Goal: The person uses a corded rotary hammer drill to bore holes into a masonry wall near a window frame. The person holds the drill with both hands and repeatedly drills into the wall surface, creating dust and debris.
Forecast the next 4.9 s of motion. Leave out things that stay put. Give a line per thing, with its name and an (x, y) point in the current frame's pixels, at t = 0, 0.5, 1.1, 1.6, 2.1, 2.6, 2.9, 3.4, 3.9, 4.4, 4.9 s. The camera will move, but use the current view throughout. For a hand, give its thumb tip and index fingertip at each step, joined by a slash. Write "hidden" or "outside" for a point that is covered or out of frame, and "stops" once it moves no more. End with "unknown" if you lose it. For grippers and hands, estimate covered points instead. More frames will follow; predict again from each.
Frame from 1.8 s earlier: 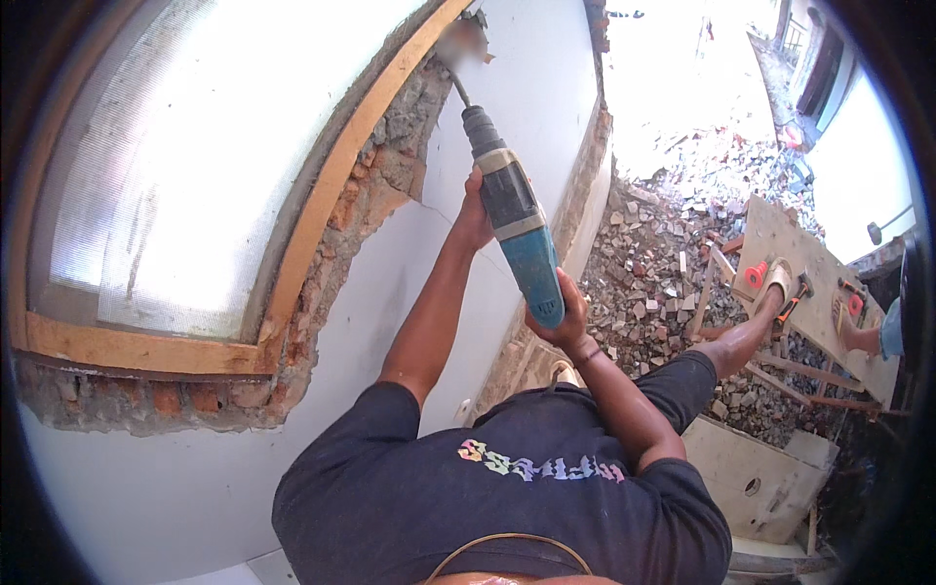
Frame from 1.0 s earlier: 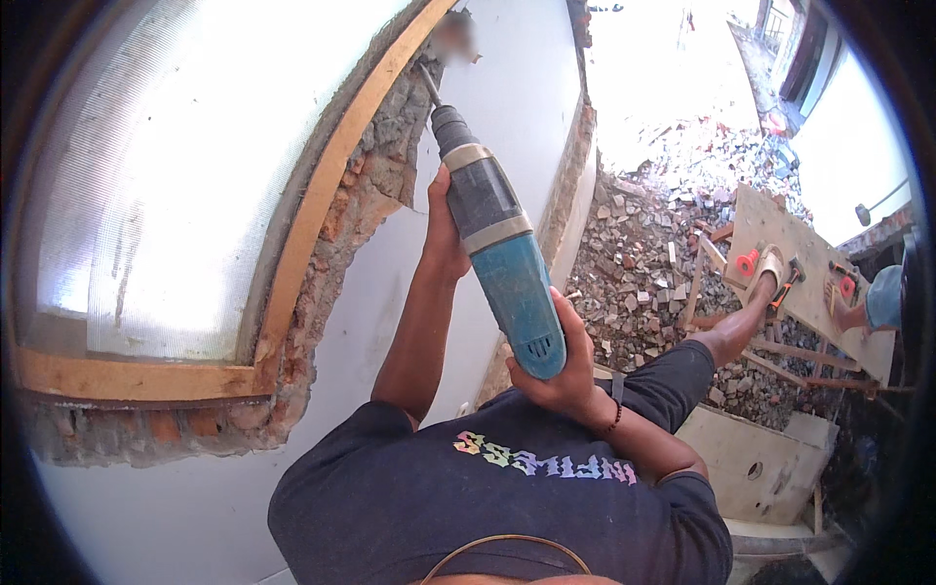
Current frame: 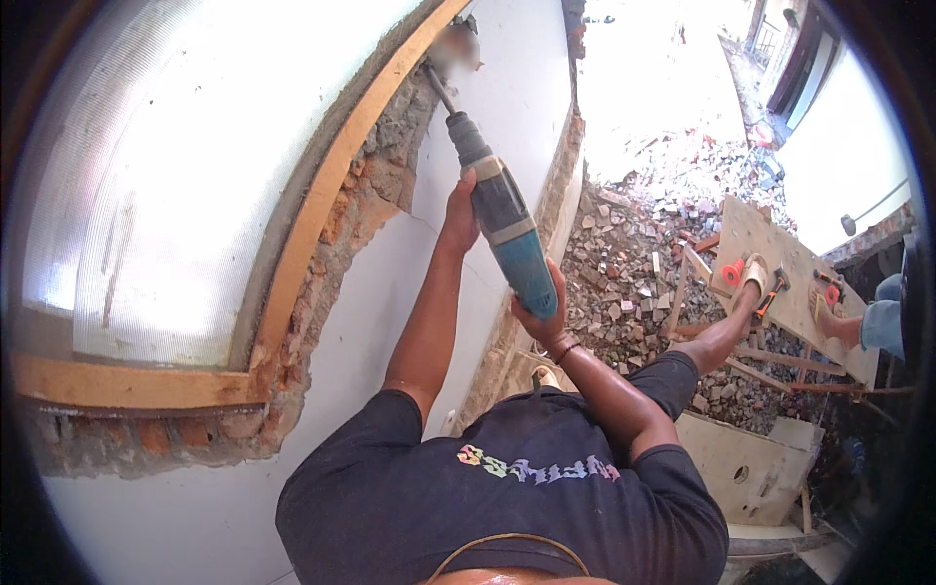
teal and grey Makita rotary hammer drill: (509, 228) (525, 234) (587, 303) (642, 180) (626, 155) (563, 123) (506, 85) (519, 280) (558, 300) (521, 293) (503, 289)
left hand: (464, 170)/(492, 169) (487, 175)/(508, 176) (501, 264)/(548, 244) (521, 161)/(562, 138) (499, 156)/(551, 117) (436, 144)/(513, 89) (376, 140)/(471, 59) (446, 231)/(511, 203) (519, 257)/(525, 237) (469, 245)/(491, 238) (468, 226)/(474, 222)
right hand: (512, 303)/(547, 262) (532, 332)/(574, 289) (628, 423)/(662, 345) (744, 313)/(757, 231) (765, 327)/(803, 197) (756, 379)/(813, 170) (762, 365)/(795, 142) (565, 404)/(594, 335) (572, 395)/(607, 336) (544, 404)/(568, 325) (522, 377)/(538, 320)

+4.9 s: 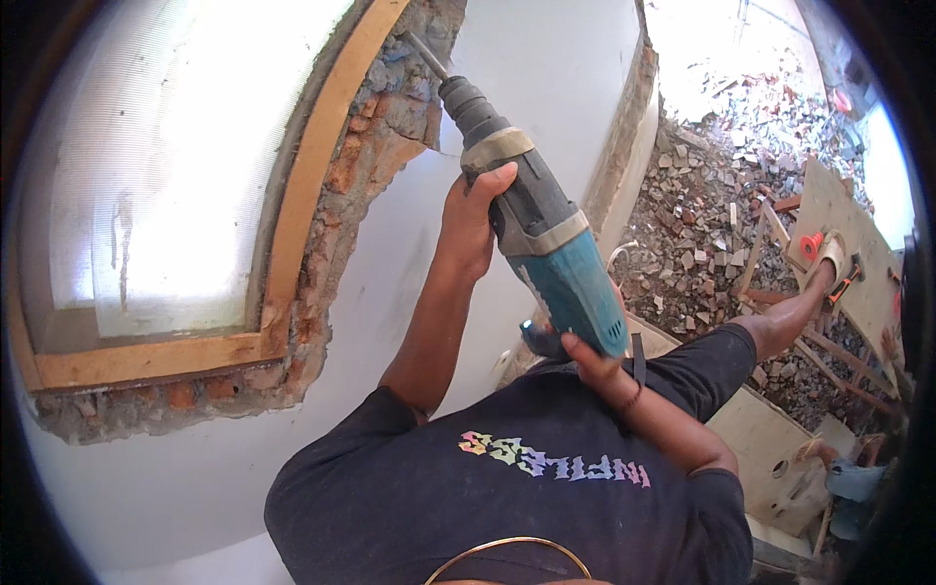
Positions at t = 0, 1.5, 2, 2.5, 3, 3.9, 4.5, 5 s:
teal and grey Makita rotary hammer drill: (544, 237) outside (717, 217) (628, 228) (595, 248) (632, 227) outside (581, 49)
left hand: (498, 165)/(513, 159) outside (652, 166)/(676, 167) (539, 157)/(584, 151) (493, 166)/(564, 158) (489, 128)/(585, 113) (414, 49)/outside (425, 59)/(540, 2)

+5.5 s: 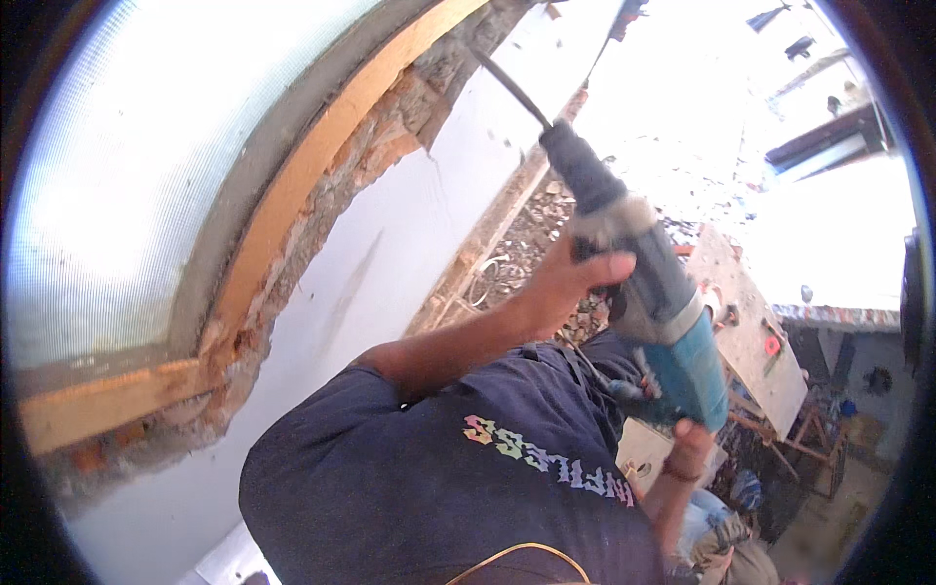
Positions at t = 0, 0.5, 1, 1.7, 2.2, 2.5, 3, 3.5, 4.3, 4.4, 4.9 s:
teal and grey Makita rotary hammer drill: (658, 310) (618, 328) (514, 361) (629, 407) (538, 342) (541, 322) (515, 337) (450, 363) (515, 342) (516, 344) (561, 387)
left hand: (623, 253)/(628, 221) (535, 280)/(549, 234) (392, 266)/(494, 235) (572, 367)/(580, 315) (450, 279)/(485, 234) (454, 267)/(486, 229) (403, 270)/(467, 227) (353, 285)/(434, 249) (400, 290)/(460, 235) (407, 287)/(465, 233) (455, 343)/(515, 279)
right hand: (683, 425)/(709, 360) (652, 445)/(676, 356) (525, 495)/(585, 420) (648, 495)/(662, 403) (574, 450)/(602, 356) (584, 436)/(597, 344) (552, 470)/(587, 368) (466, 503)/(506, 403) (558, 471)/(585, 378) (560, 470)/(584, 372) (576, 503)/(607, 419)

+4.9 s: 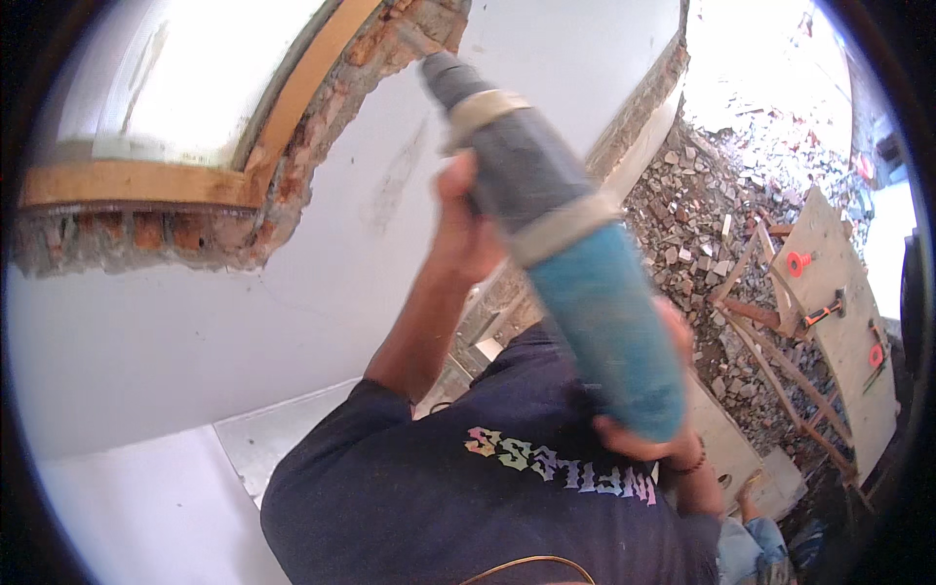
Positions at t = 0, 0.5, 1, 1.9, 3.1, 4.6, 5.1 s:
teal and grey Makita rotary hammer drill: (562, 230) (681, 80) outside (641, 217) (672, 64) (547, 216) (542, 241)
left hand: (429, 150)/(513, 120) outside/(599, 6) outside (508, 145)/(578, 126) (466, 12)/(571, 15) (426, 160)/(485, 143) (418, 186)/(479, 163)
right hand: (588, 428)/(637, 307) (799, 244)/(775, 155) unknown

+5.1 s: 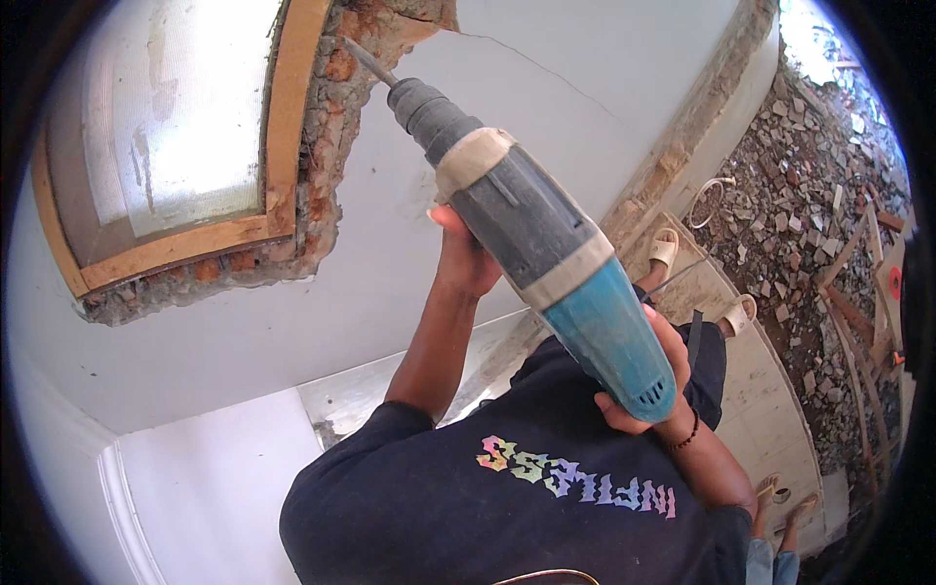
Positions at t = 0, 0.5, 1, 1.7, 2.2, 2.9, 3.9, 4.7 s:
teal and grey Makita rotary hammer drill: (562, 266) (532, 262) (560, 260) (546, 250) (488, 259) (458, 248) (565, 105) (582, 27)
left hand: (414, 215)/(501, 161) (373, 206)/(473, 141) (395, 193)/(490, 134) (389, 191)/(494, 133) (357, 194)/(451, 122) (362, 174)/(450, 121) (381, 77)/(477, 20) (400, 19)/outside
right hand: (598, 404)/(644, 308) (588, 443)/(641, 326) (585, 441)/(654, 333) (590, 442)/(651, 314) (550, 469)/(607, 355) (502, 437)/(557, 347) (635, 376)/(730, 182) (774, 183)/(781, 116)

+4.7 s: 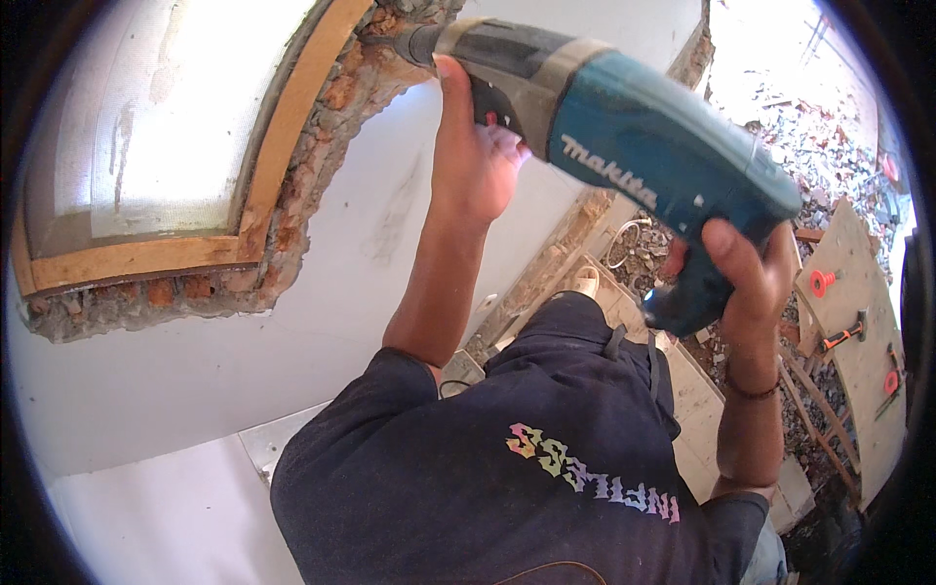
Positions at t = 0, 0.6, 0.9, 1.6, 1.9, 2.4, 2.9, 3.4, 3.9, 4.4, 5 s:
teal and grey Makita rotary hammer drill: (585, 102) (586, 83) (571, 104) (552, 74) (554, 95) (764, 293) (578, 251) (558, 226) (550, 188) (464, 218) (602, 250)
left hand: (432, 63)/(501, 47) (453, 52)/(507, 45) (443, 61)/(500, 48) (423, 43)/(488, 26) (434, 62)/(503, 36) (703, 231)/(710, 209) (441, 188)/(515, 154) (419, 180)/(490, 142) (397, 149)/(477, 104) (345, 157)/(431, 122) (466, 186)/(537, 153)
right hand: (715, 218)/(717, 172) (707, 163)/(697, 137) (679, 204)/(668, 175) (665, 160)/(652, 127) (678, 226)/(661, 160) (784, 421)/(792, 367) (629, 434)/(676, 311) (635, 405)/(673, 284) (639, 390)/(690, 241) (497, 402)/(575, 288) (660, 398)/(710, 300)

